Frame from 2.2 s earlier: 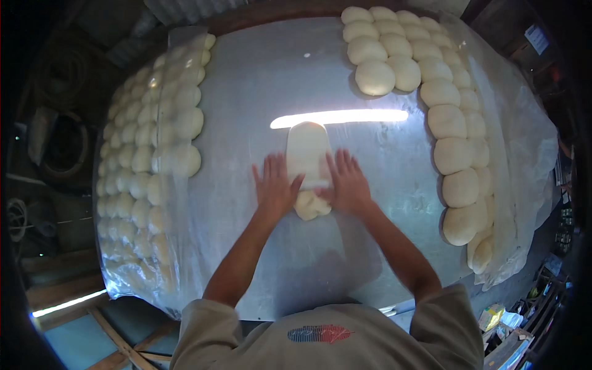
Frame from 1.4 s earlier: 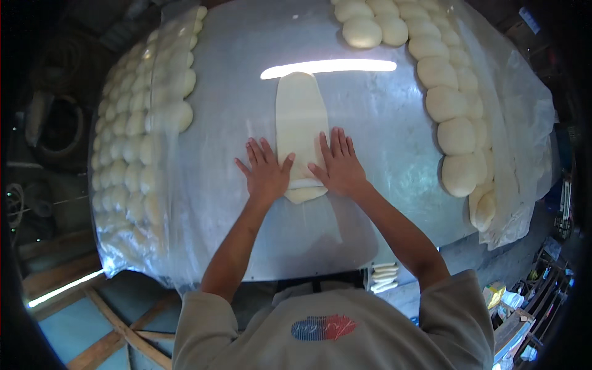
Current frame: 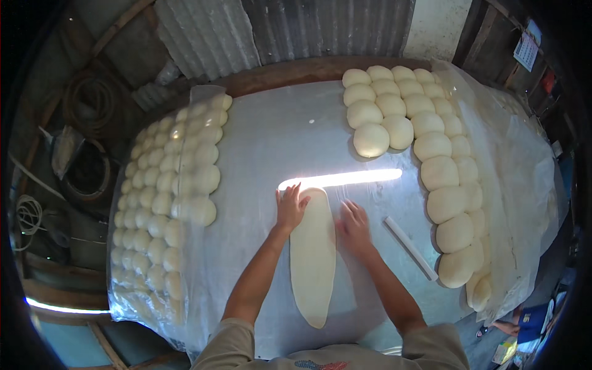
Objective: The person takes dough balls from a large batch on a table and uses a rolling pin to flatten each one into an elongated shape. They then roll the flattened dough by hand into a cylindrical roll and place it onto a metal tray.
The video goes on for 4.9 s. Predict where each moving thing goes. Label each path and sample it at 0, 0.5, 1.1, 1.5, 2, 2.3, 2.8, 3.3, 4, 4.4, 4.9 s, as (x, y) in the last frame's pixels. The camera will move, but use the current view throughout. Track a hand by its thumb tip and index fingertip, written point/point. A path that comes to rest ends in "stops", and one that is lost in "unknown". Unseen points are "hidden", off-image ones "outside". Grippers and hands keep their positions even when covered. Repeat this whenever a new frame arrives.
pale dough piece: (313, 254) (312, 271) (317, 236) (326, 244) (324, 258) (324, 259) (326, 258) (325, 257) (326, 253) (325, 258) (325, 247)
left hand: (307, 198)/(299, 184) (296, 219)/(295, 216) (269, 192)/(266, 186) (312, 294)/(316, 290) (315, 320)/(313, 306) (315, 324)/(311, 310) (319, 321)/(309, 305) (309, 334)/(299, 318) (291, 326)/(286, 313) (304, 214)/(297, 202) (306, 201)/(313, 197)
right hand: (339, 222)/(343, 205) (327, 216)/(327, 212) (363, 174)/(358, 160) (349, 291)/(345, 283) (343, 318)/(346, 306) (320, 315)/(324, 300) (326, 320)/(333, 306) (314, 330)/(318, 315) (303, 339)/(305, 321) (319, 237)/(317, 220) (335, 203)/(331, 196)

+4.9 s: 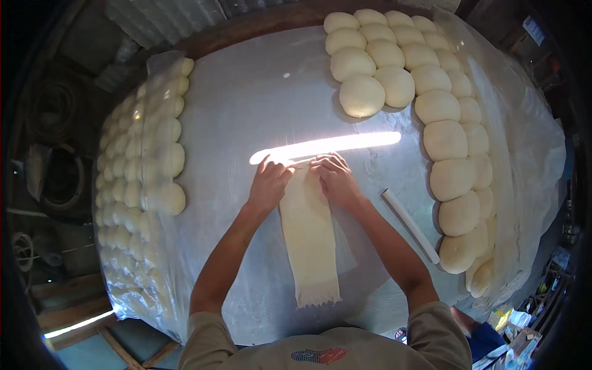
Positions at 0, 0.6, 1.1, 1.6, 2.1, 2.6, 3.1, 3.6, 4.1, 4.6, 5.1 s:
pale dough piece: (309, 231) (307, 233) (308, 238) (313, 246) (312, 255) (309, 257) (307, 262) (311, 261) (312, 276) (311, 288) (314, 301)
left hand: (284, 176)/(291, 170) (286, 164)/(283, 159) (281, 177)/(283, 165) (297, 206)/(294, 184) (308, 243)/(296, 218) (295, 262)/(277, 232) (295, 271)/(287, 247) (306, 288)/(289, 260) (305, 294)/(288, 271) (300, 301)/(285, 285) (312, 308)/(303, 287)
right hand: (318, 175)/(313, 168) (309, 164)/(303, 158) (312, 174)/(306, 162) (324, 197)/(319, 177) (312, 234)/(319, 206) (305, 257)/(314, 228) (312, 269)/(323, 240) (324, 274)/(336, 250) (325, 292)/(335, 268) (327, 306)/(335, 283) (324, 303)/(321, 284)

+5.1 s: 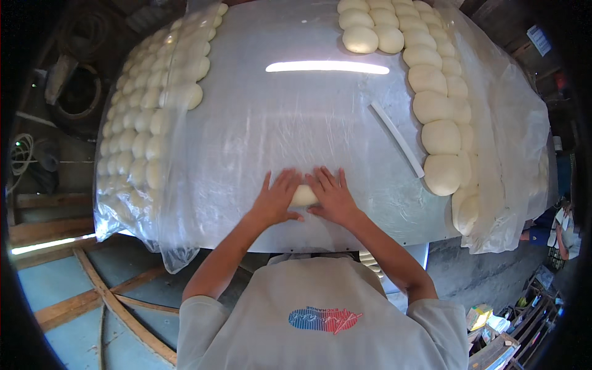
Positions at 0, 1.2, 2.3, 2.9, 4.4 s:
pale dough piece: (303, 195) (303, 128) (304, 130) (311, 145) (412, 316)
left hand: (299, 207)/(294, 175) (307, 114)/(299, 97) (304, 99)/(292, 84) (294, 154)/(283, 133) (329, 229)/(337, 208)
right hand: (312, 202)/(312, 174) (300, 121)/(304, 101) (300, 109)/(306, 90) (325, 154)/(337, 132) (407, 320)/(414, 314)

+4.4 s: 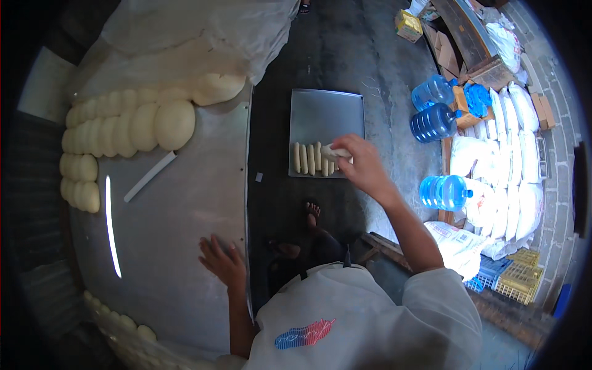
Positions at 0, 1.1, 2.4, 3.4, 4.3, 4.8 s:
white rolling pin: (150, 177) (150, 177) (150, 177) (143, 204) (141, 259) (123, 251)
pale dough ball: (90, 197) (90, 197) (157, 245) (153, 264) (150, 257) (142, 255)
left hand: (230, 245)/(211, 237) (220, 252)/(202, 248) (201, 301)/(193, 311) (161, 292)/(154, 299) (147, 264)/(134, 274) (127, 256)/(118, 266)
right hand: (340, 160)/(333, 150) (292, 147)/(291, 135) (175, 251)/(169, 252) (159, 192)/(152, 185) (139, 250)/(120, 237) (117, 243)/(102, 231)

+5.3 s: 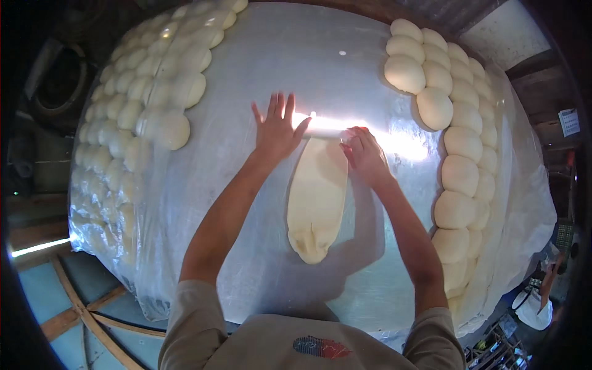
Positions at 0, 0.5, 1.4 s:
white rolling pin: (322, 132) (320, 139) (301, 230)
left hand: (307, 119)/(287, 94) (290, 155)/(290, 144) (306, 194)/(284, 162)
right hand: (340, 149)/(347, 129) (359, 139)/(351, 124) (315, 193)/(347, 162)

